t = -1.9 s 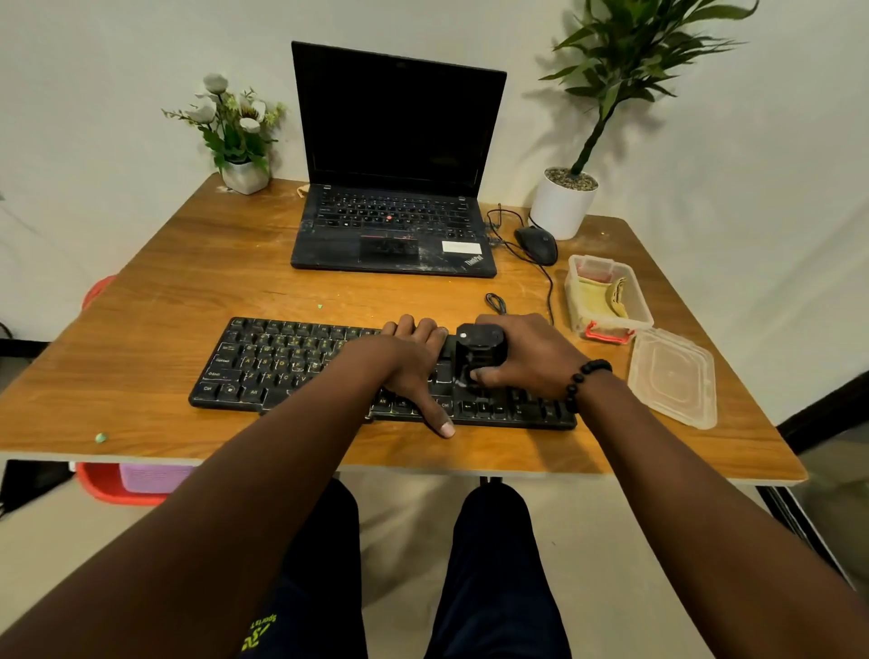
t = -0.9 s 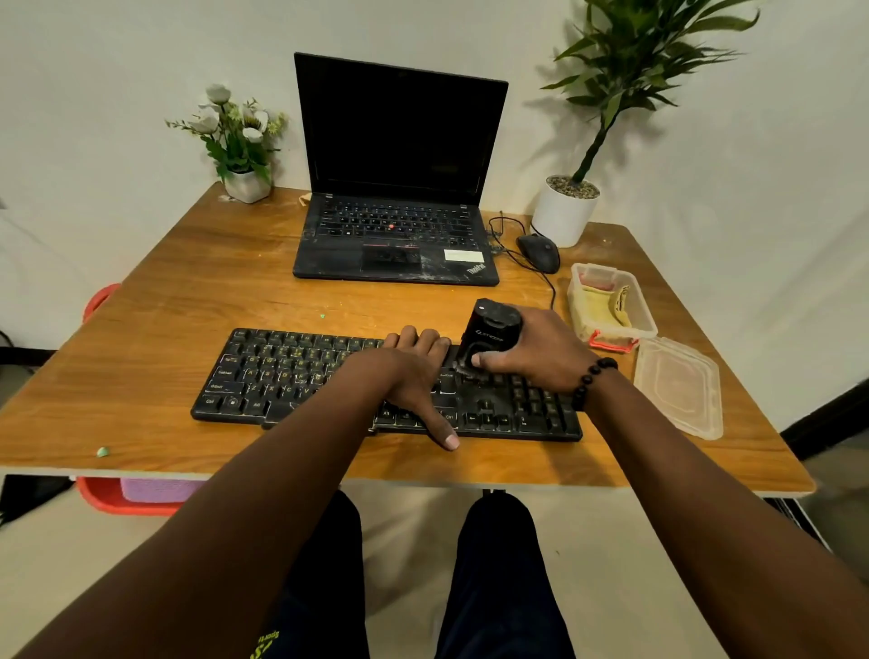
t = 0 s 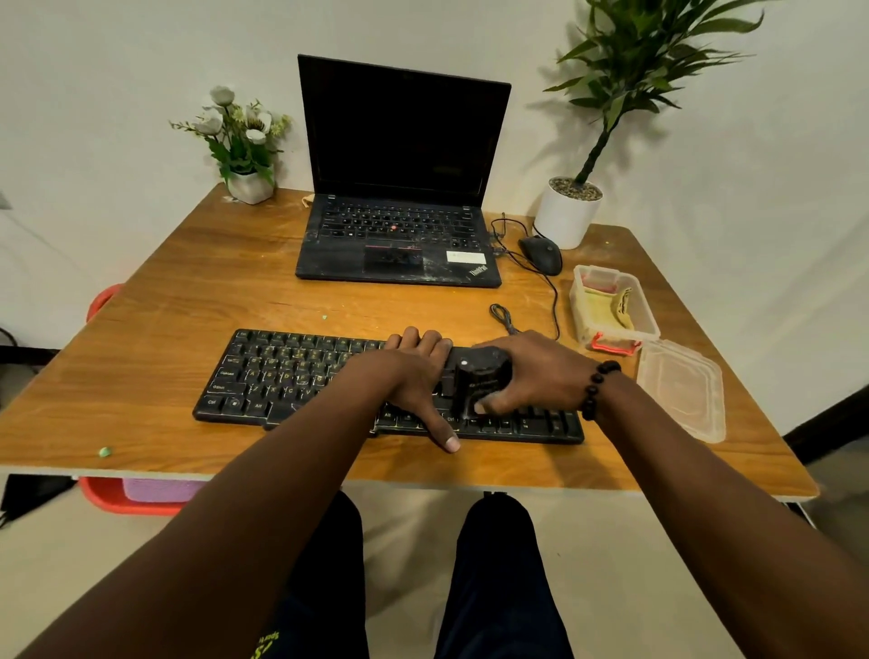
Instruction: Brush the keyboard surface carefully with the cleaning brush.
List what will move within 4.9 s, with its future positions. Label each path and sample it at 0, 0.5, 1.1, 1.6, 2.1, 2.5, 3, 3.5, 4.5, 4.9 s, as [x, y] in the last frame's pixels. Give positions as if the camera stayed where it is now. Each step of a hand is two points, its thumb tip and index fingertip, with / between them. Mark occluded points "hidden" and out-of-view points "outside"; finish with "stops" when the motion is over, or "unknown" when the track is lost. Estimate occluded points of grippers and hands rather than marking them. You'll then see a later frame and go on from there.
black cleaning brush: [478, 376] [487, 334] [501, 320] [519, 340] [523, 404] [534, 434] [546, 388] [530, 329] [486, 329] [488, 320]
black external keyboard: [390, 383] [389, 382] [390, 383] [389, 384] [388, 385] [393, 384] [421, 389] stops
left hand: [452, 447]/[451, 344] [452, 444]/[450, 341] [453, 445]/[451, 340] [452, 444]/[451, 337] [454, 444]/[452, 339] [462, 439]/[452, 337] [437, 442]/[437, 330] [427, 444]/[422, 343] stops
right hand: [477, 408]/[469, 379] [481, 357]/[483, 330] [497, 342]/[502, 316] [504, 370]/[503, 341] [503, 427]/[508, 386] [508, 436]/[528, 424] [521, 398]/[540, 373] [505, 341]/[522, 327] [466, 345]/[484, 329] [469, 336]/[487, 315]

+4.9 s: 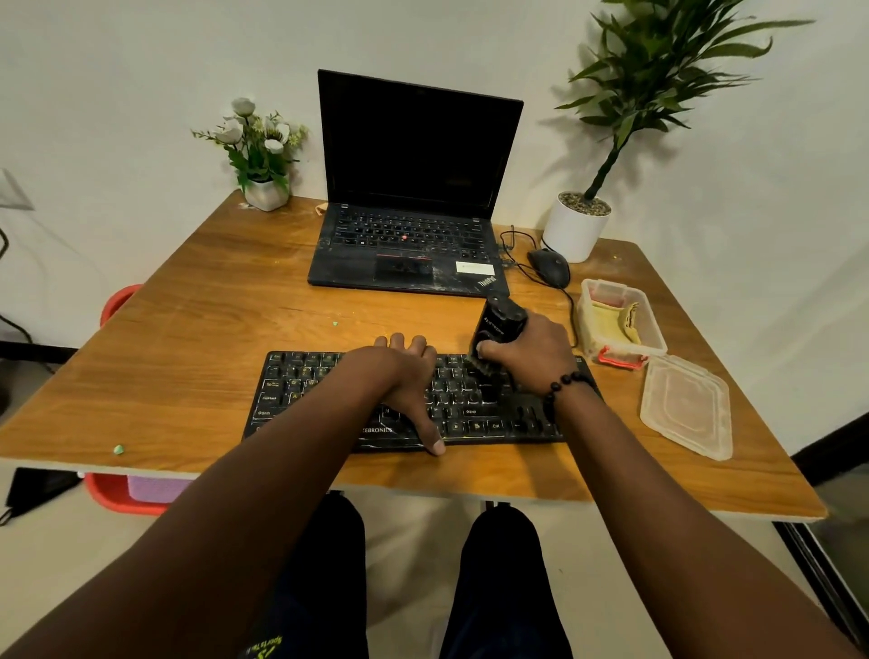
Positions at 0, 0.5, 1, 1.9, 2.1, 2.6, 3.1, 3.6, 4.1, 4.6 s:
black cleaning brush: [497, 332] [483, 337] [486, 312] [470, 324] [470, 333] [485, 329] [487, 339] [503, 363] [512, 365] [526, 360]
right hand: [478, 346]/[496, 326] [467, 353]/[482, 322] [466, 328]/[481, 308] [466, 345]/[476, 323] [461, 356]/[471, 334] [480, 345]/[488, 325] [479, 363]/[484, 336] [485, 382]/[495, 360] [489, 382]/[504, 360] [516, 385]/[514, 352]

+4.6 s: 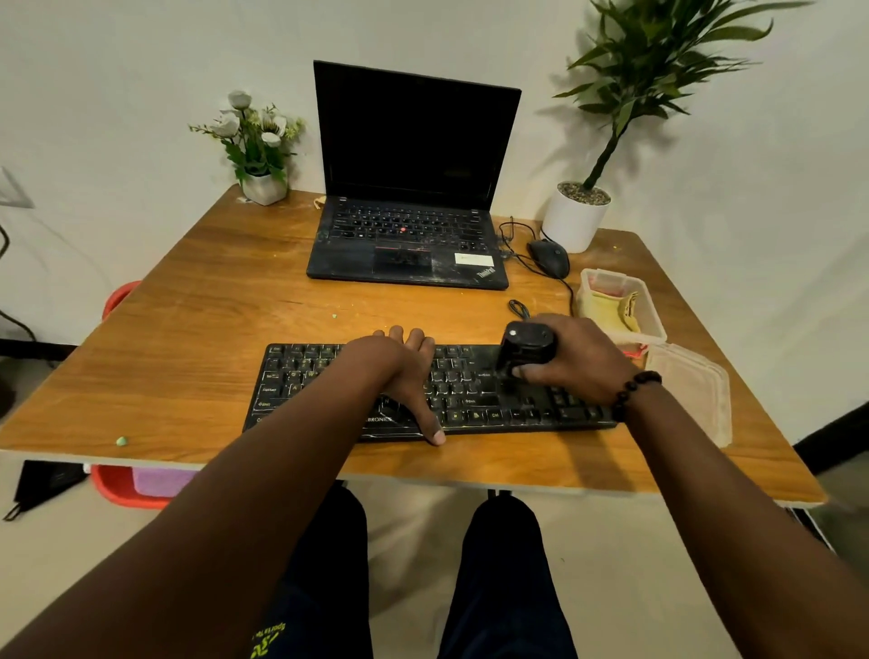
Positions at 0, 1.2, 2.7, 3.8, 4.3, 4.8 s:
black cleaning brush: [524, 349] [499, 365] [510, 374] [491, 366] [474, 362] [467, 365]
right hand: [515, 374]/[513, 341] [495, 384]/[490, 358] [485, 384]/[504, 369] [482, 394]/[480, 366] [467, 384]/[465, 353] [466, 387]/[460, 357]

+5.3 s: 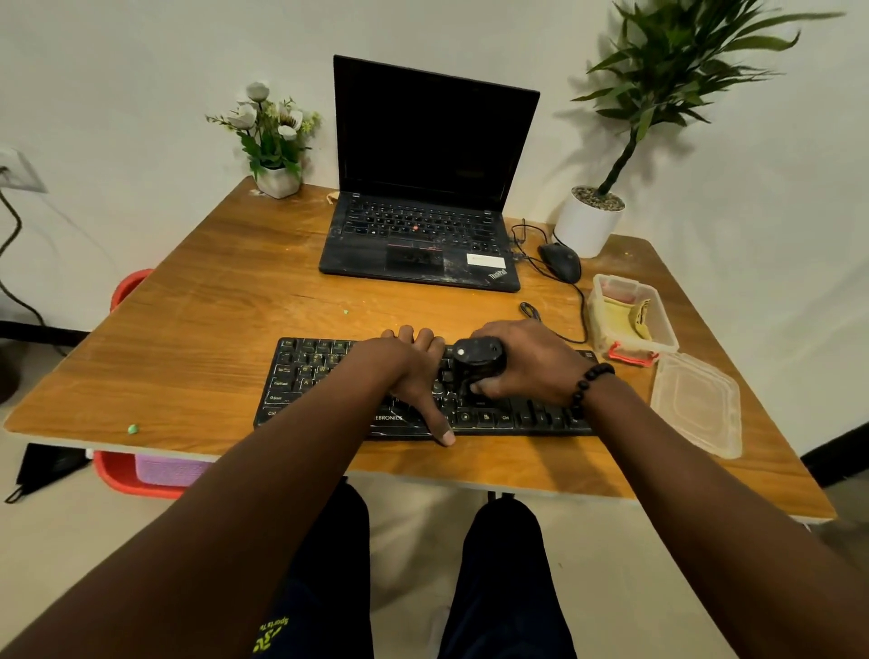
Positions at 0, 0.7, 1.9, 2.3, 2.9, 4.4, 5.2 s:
black cleaning brush: [478, 363] [480, 357] [479, 352] [465, 347] [469, 342] [464, 339] [461, 326]
left hand: [447, 440]/[442, 342] [447, 440]/[442, 341] [446, 442]/[441, 341] [448, 439]/[443, 345] [446, 438]/[441, 342] [413, 441]/[419, 342] [412, 440]/[419, 340]
right hand: [473, 387]/[471, 360] [473, 385]/[469, 354] [473, 378]/[475, 354] [465, 372]/[464, 347] [466, 364]/[466, 338] [462, 364]/[464, 340] [455, 350]/[459, 322]

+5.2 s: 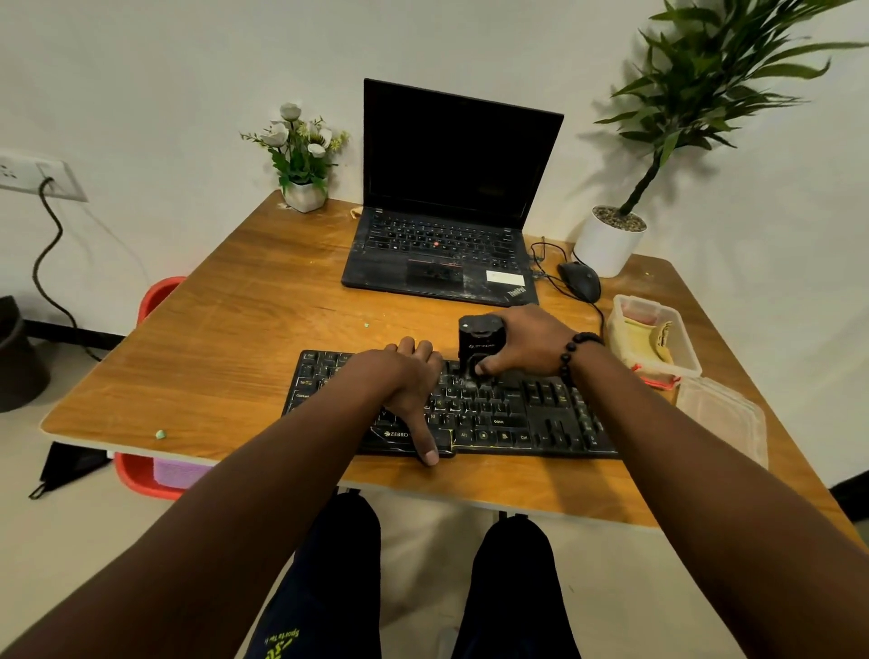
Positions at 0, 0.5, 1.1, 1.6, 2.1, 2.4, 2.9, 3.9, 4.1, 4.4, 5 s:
black cleaning brush: [481, 344] [471, 335] [475, 327] [473, 328] [482, 332] [479, 340] [484, 356] [491, 386] [487, 375] stops
right hand: [475, 368]/[479, 340] [468, 358]/[471, 332] [472, 348]/[476, 319] [469, 348]/[475, 319] [475, 352]/[484, 321] [470, 358]/[480, 329] [470, 380]/[479, 348] [477, 414]/[477, 381] [480, 403]/[477, 375] [484, 398]/[483, 371] [475, 404]/[476, 369]

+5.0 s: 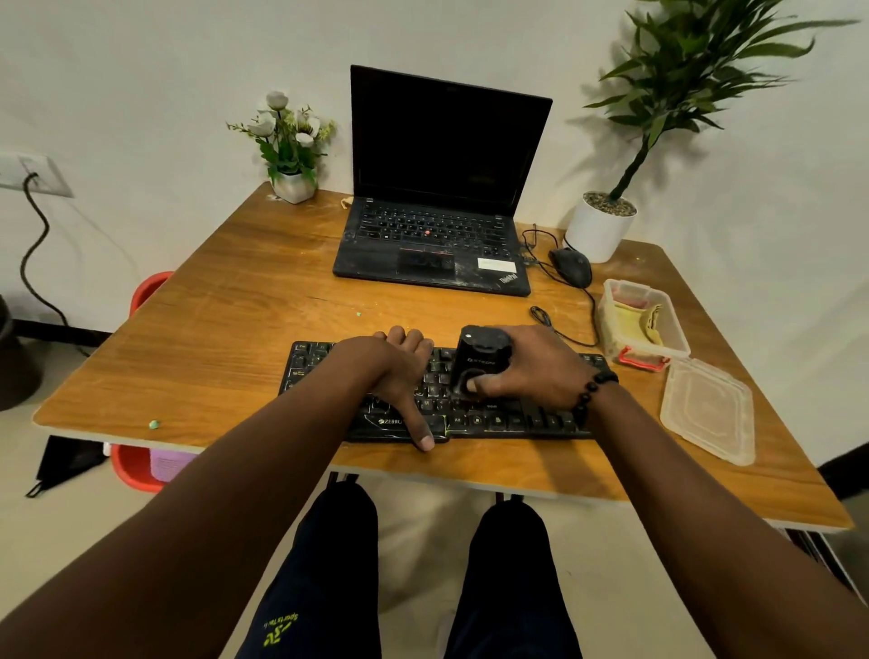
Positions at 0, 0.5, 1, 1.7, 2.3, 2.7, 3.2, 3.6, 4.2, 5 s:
black cleaning brush: [479, 359] [472, 378] [473, 397] [483, 406] [476, 407] [494, 418] [498, 433] [493, 437] [533, 430] [487, 425]
left hand: [425, 444]/[432, 343] [425, 445]/[431, 341] [424, 443]/[432, 341] [397, 452]/[413, 338] [408, 451]/[419, 342] stops
right hand: [466, 388]/[467, 354] [458, 406]/[460, 366] [458, 426]/[456, 380] [460, 425]/[478, 402] [460, 420]/[477, 398] [466, 429]/[491, 407] [469, 438]/[489, 429] [465, 439]/[486, 442] [502, 426]/[518, 413] [459, 436]/[481, 419]

